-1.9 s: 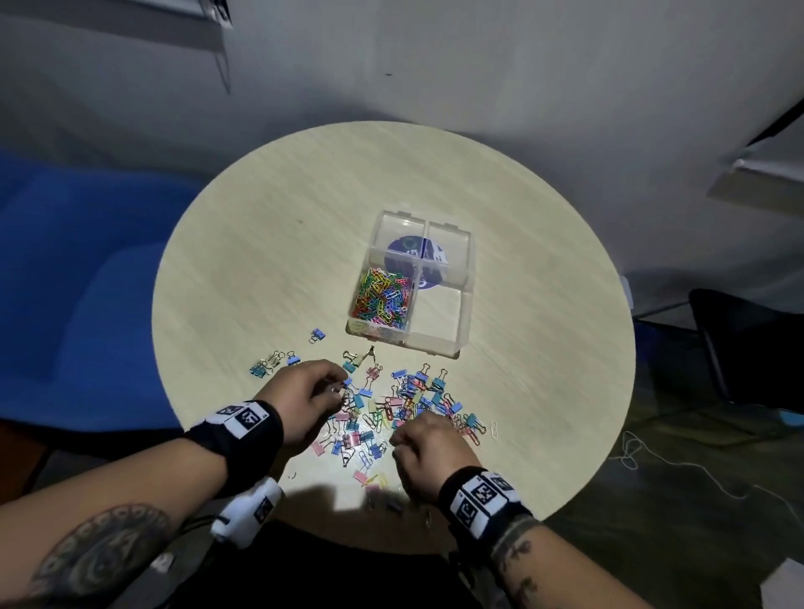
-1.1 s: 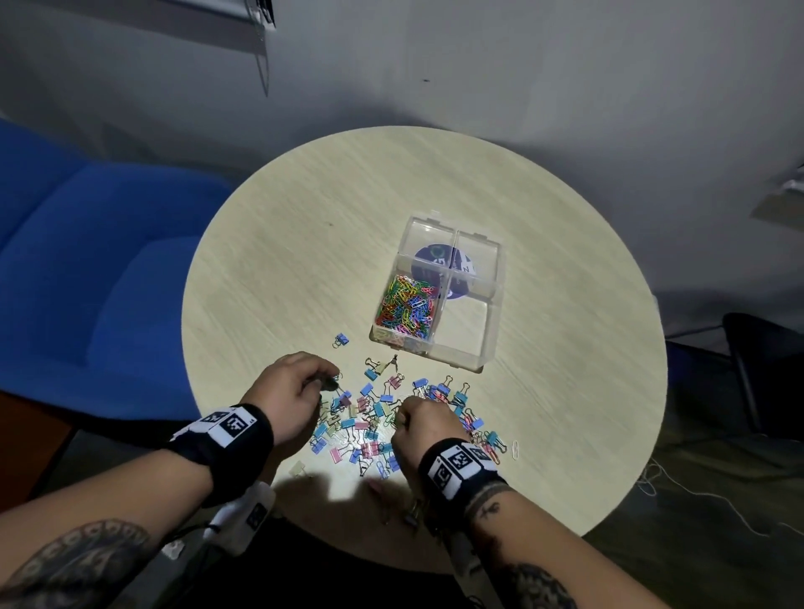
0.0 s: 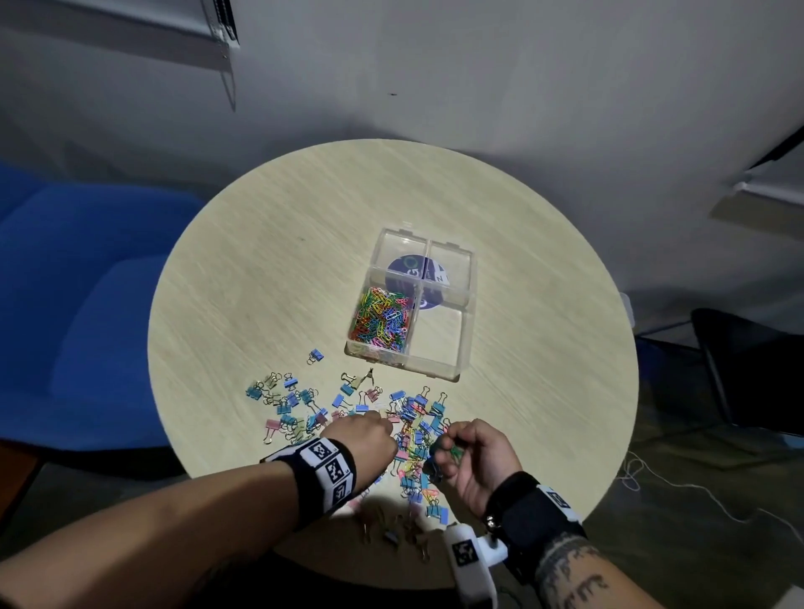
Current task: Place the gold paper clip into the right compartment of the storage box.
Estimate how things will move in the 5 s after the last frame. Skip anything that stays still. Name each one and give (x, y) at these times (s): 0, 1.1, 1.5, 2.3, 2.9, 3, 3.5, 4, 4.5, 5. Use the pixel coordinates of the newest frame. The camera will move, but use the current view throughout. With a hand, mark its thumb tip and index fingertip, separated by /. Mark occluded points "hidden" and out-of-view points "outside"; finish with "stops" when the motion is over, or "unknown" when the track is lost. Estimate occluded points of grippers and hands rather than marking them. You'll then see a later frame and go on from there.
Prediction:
blue-green binder clip: hidden hidden hidden (340, 409) (373, 405) (370, 407) hidden hidden hidden hidden
bunch of mostly green paper clips: (455, 452) (400, 442) hidden hidden hidden hidden hidden hidden hidden hidden
left hand: (365, 455)/(375, 448) (287, 382)/(288, 395) (293, 418)/(309, 405) (328, 411)/(325, 413) (367, 398)/(356, 408) (369, 392)/(350, 407) (314, 382)/(310, 384) (307, 355)/(310, 351) (373, 274)/(382, 280) (377, 355)/(378, 354)
right hand: (453, 439)/(449, 434) (395, 404)/(392, 419) (329, 424)/(329, 430) (349, 415)/(346, 427) (378, 389)/(387, 422) (383, 392)/(385, 415) (343, 415)/(356, 437) (409, 380)/(394, 374) (408, 314)/(399, 287) (458, 369)/(445, 360)

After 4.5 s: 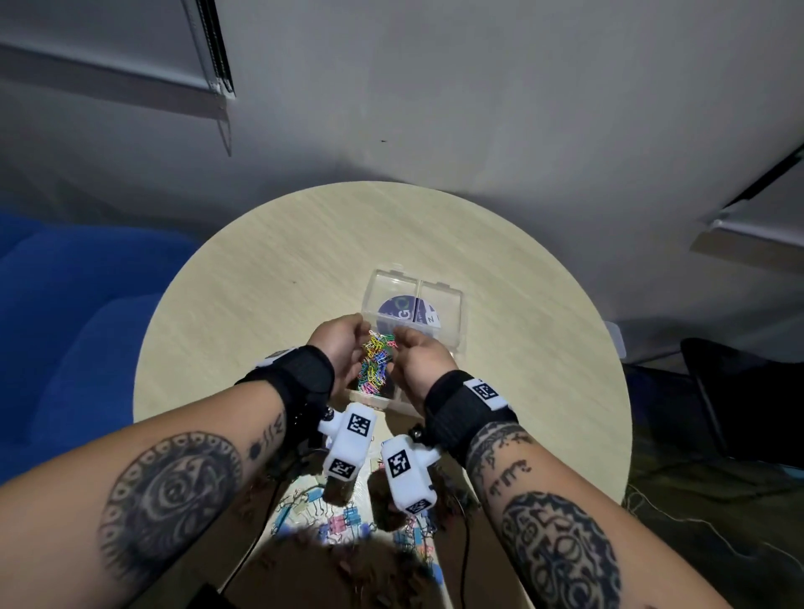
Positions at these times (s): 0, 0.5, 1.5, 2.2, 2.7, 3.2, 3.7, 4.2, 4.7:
left hand: (363, 322)/(372, 329) (367, 402)/(369, 401) (375, 471)/(376, 474) (382, 471)/(396, 466) (406, 475)/(405, 461) (408, 471)/(413, 465) (379, 448)/(384, 457) (365, 442)/(365, 445) (386, 459)/(378, 455)
right hand: (397, 362)/(389, 333) (449, 416)/(436, 407) (438, 475)/(436, 479) (414, 487)/(416, 490) (409, 475)/(406, 466) (414, 468)/(413, 467) (472, 466)/(459, 466) (428, 442)/(426, 446) (445, 474)/(447, 470)

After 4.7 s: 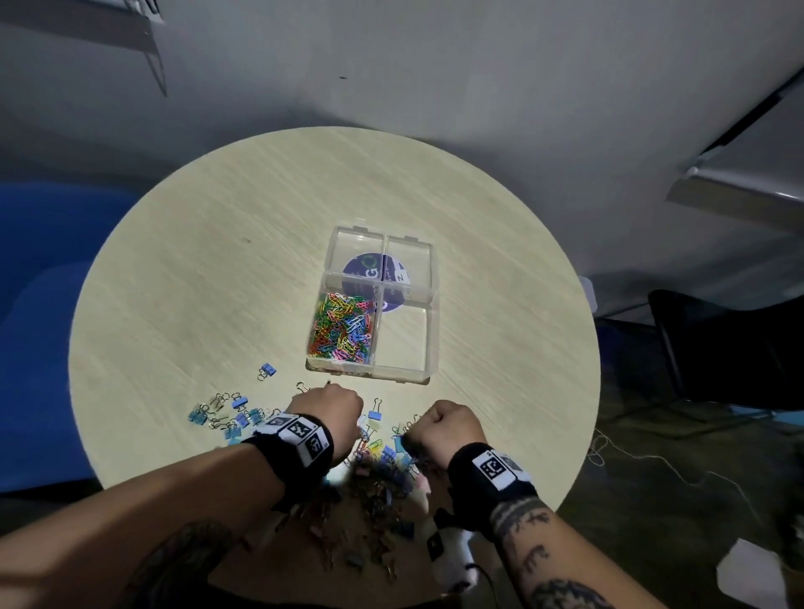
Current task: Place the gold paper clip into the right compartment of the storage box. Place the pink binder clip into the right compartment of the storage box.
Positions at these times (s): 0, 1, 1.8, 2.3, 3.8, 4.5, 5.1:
left hand: (355, 423)/(347, 419) (381, 421)/(373, 423) (359, 431)/(356, 434) (359, 457)/(351, 449) (346, 361)/(360, 370) (317, 341)/(324, 349) (340, 463)/(352, 425)
right hand: (416, 435)/(418, 431) (397, 404)/(390, 426) (382, 440)/(383, 444) (408, 427)/(409, 438) (365, 379)/(353, 365) (380, 378)/(369, 370) (361, 432)/(355, 423)

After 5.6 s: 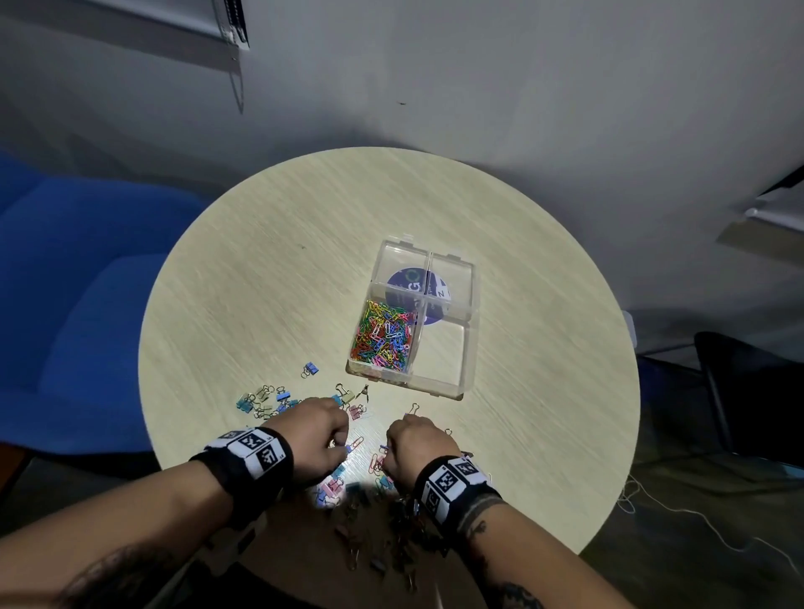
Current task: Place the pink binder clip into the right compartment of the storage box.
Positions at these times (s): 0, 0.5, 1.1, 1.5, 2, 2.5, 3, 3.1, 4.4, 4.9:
left hand: (346, 446)/(338, 442) (355, 436)/(352, 431) (337, 396)/(353, 400) (368, 414)/(366, 415) (379, 422)/(372, 427) (391, 438)/(397, 425) (399, 468)/(394, 461) (395, 465)/(392, 461) (379, 438)/(377, 434) (362, 423)/(376, 429)
right hand: (390, 449)/(393, 443) (428, 447)/(425, 428) (397, 449)/(395, 444) (391, 453)/(395, 450) (449, 452)/(460, 456) (457, 453)/(461, 439) (419, 472)/(414, 464) (419, 472)/(413, 463) (428, 438)/(430, 452) (415, 452)/(414, 458)

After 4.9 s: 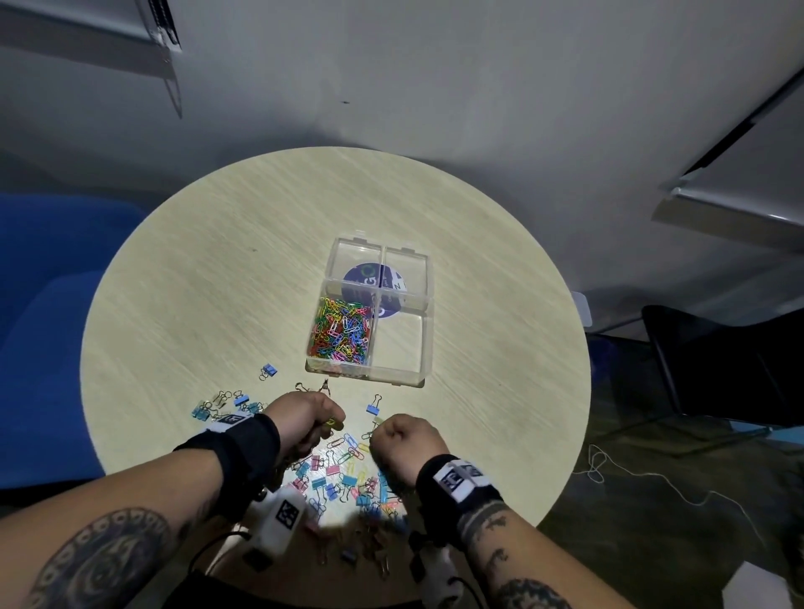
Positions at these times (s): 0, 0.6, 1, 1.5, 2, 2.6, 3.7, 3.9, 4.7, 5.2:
left hand: (322, 418)/(337, 423) (321, 395)/(310, 419) (316, 388)/(308, 411) (315, 370)/(312, 386) (327, 280)/(331, 299) (321, 316)/(333, 326) (367, 427)/(368, 424) (359, 419)/(360, 422) (293, 398)/(301, 395) (246, 405)/(254, 399)
right hand: (376, 440)/(376, 446) (363, 446)/(365, 444) (365, 435)/(365, 449) (388, 405)/(380, 392) (357, 317)/(352, 310) (394, 378)/(385, 373) (439, 463)/(439, 452) (446, 458)/(440, 461) (419, 442)/(412, 447) (335, 408)/(324, 408)

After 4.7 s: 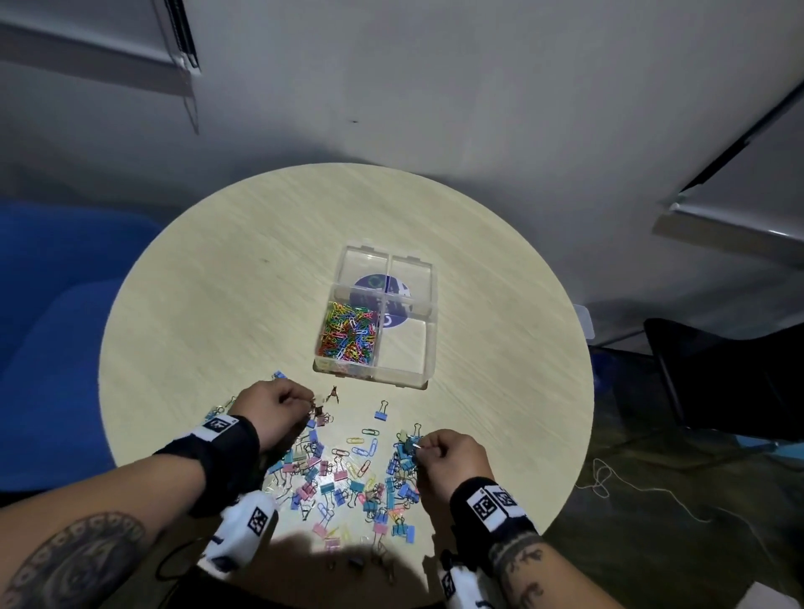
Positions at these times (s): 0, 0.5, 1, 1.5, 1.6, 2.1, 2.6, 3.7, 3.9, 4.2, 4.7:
teal binder clip: hidden hidden (368, 436) (362, 452) (359, 447) (381, 417) (393, 403) stops
left hand: (303, 404)/(311, 401) (257, 410)/(265, 404) (357, 480)/(344, 457) (340, 462)/(336, 457) (335, 464)/(333, 458) (363, 461)/(351, 444) (352, 443)/(352, 447) (346, 394)/(341, 414) (343, 389)/(331, 408) (315, 397)/(328, 409) (333, 449)/(340, 442)
right hand: (425, 449)/(419, 454) (344, 414)/(333, 414) (376, 465)/(380, 448) (363, 455)/(364, 442) (361, 446)/(364, 441) (389, 414)/(385, 414) (421, 426)/(409, 423) (390, 438)/(401, 435) (398, 437)/(400, 432) (401, 432)/(404, 433) (379, 445)/(369, 453)

